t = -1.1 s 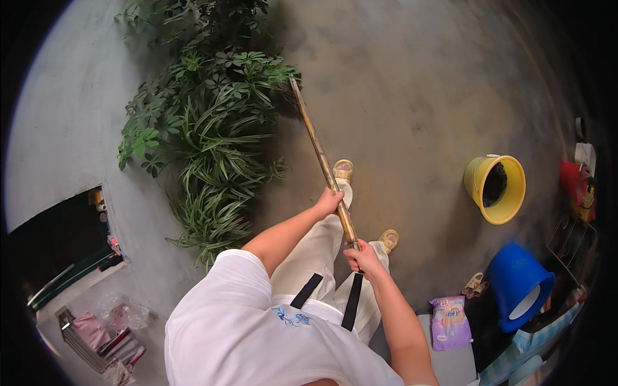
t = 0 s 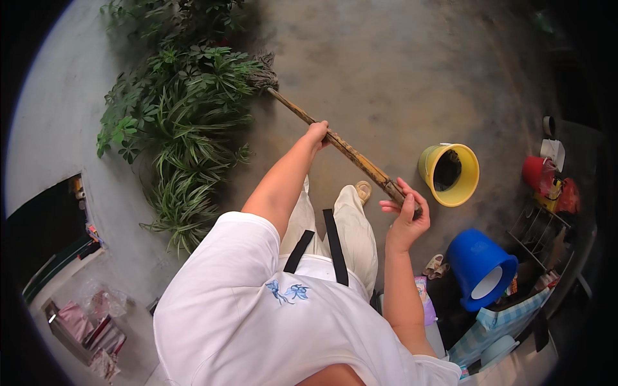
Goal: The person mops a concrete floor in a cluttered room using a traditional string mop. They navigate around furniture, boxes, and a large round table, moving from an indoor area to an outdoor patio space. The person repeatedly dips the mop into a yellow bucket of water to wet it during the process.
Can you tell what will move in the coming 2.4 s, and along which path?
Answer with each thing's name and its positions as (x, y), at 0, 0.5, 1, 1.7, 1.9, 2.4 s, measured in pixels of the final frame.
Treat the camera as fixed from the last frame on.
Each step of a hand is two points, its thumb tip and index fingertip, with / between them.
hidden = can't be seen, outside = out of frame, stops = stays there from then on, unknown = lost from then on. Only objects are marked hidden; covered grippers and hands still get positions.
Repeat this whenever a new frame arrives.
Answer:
wooden-handled string mop: (325, 134) (321, 188) (307, 121) outside outside outside
left hand: (327, 124)/(328, 128) (319, 180)/(322, 180) (307, 139)/(310, 139) outside outside outside
right hand: (411, 193)/(406, 186) (376, 141)/(375, 152) (318, 52)/(324, 57) outside outside unknown

